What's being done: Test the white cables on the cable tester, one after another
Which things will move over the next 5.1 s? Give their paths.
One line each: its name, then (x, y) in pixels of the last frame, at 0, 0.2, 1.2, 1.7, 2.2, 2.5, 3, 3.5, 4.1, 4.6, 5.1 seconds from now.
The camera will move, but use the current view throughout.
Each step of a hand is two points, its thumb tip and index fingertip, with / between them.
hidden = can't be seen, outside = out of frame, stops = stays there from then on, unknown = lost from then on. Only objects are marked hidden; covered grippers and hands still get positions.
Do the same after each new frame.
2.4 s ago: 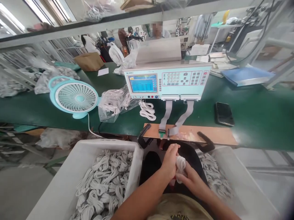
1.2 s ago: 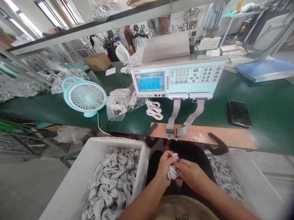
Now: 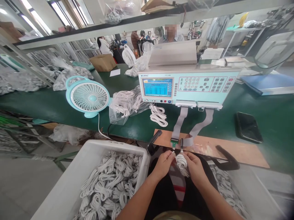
coiled white cable: hidden hidden hidden (119, 163) (160, 178) (178, 177) (186, 192) (182, 197) (183, 173) (182, 172) (183, 167)
coiled white cable: hidden hidden hidden hidden (166, 183) (184, 180) (198, 209) outside (187, 202) (177, 187) (173, 194)
left hand: (176, 153)/(176, 160) (175, 152)/(177, 159) (129, 166)/(130, 158) (120, 163)/(119, 161) (159, 153)/(160, 157) (175, 152)/(174, 160) (188, 165)/(189, 175) (192, 164)/(193, 177) (186, 173)/(186, 170) (183, 165)/(182, 157) (174, 165)/(178, 160)

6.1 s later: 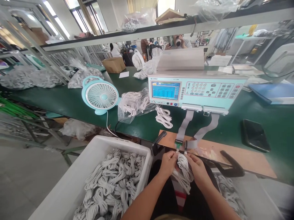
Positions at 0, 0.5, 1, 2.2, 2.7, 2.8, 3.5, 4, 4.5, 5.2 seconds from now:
coiled white cable: (182, 181) (176, 179) (180, 182) hidden hidden hidden (186, 175) (189, 173) (188, 168) (180, 165)
right hand: (184, 154)/(182, 155) (184, 156)/(183, 157) (185, 156)/(185, 161) unknown

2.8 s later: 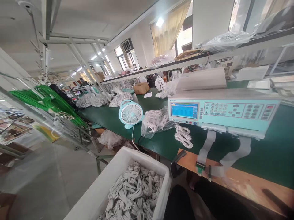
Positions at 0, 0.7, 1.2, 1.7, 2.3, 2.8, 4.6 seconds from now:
coiled white cable: hidden (210, 209) (215, 207) (212, 201) (202, 194) (205, 195) (203, 193)

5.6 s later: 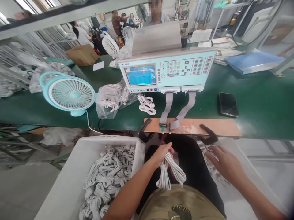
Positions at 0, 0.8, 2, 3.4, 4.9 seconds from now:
coiled white cable: (177, 171) (179, 166) (169, 145) (169, 144) hidden
coiled white cable: (164, 176) (161, 174) (160, 163) (161, 152) (181, 199)
left hand: (172, 143)/(174, 153) (170, 150)/(174, 149) (163, 137)/(163, 143) (164, 132)/(164, 139) (184, 172)/(185, 169)
right hand: (202, 154)/(203, 154) (179, 154)/(179, 159) (168, 134)/(169, 139) (167, 137)/(168, 138) (182, 190)/(183, 198)

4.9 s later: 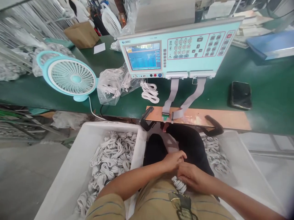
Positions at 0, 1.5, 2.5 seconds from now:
coiled white cable: (179, 184) (171, 134) (172, 132)
left hand: (183, 161)/(185, 158) (166, 128)/(168, 129) (164, 124)/(168, 126)
right hand: (180, 177)/(180, 184) (171, 127)/(170, 129) (170, 127)/(170, 125)

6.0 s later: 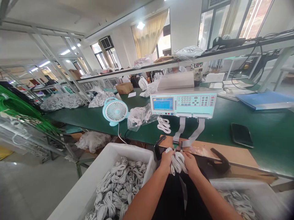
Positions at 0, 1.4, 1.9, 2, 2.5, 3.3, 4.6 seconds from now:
coiled white cable: (176, 164) (191, 201) (191, 186) (192, 189) (184, 176) (181, 161) (181, 160)
coiled white cable: (171, 165) hidden (167, 183) (166, 184) (180, 189) (170, 176) (174, 171)
right hand: (179, 151)/(180, 157) (190, 190)/(189, 195) (186, 177)/(185, 183) (185, 181)/(185, 186) (184, 167)/(183, 167) (182, 153)/(183, 157) (180, 150)/(179, 152)

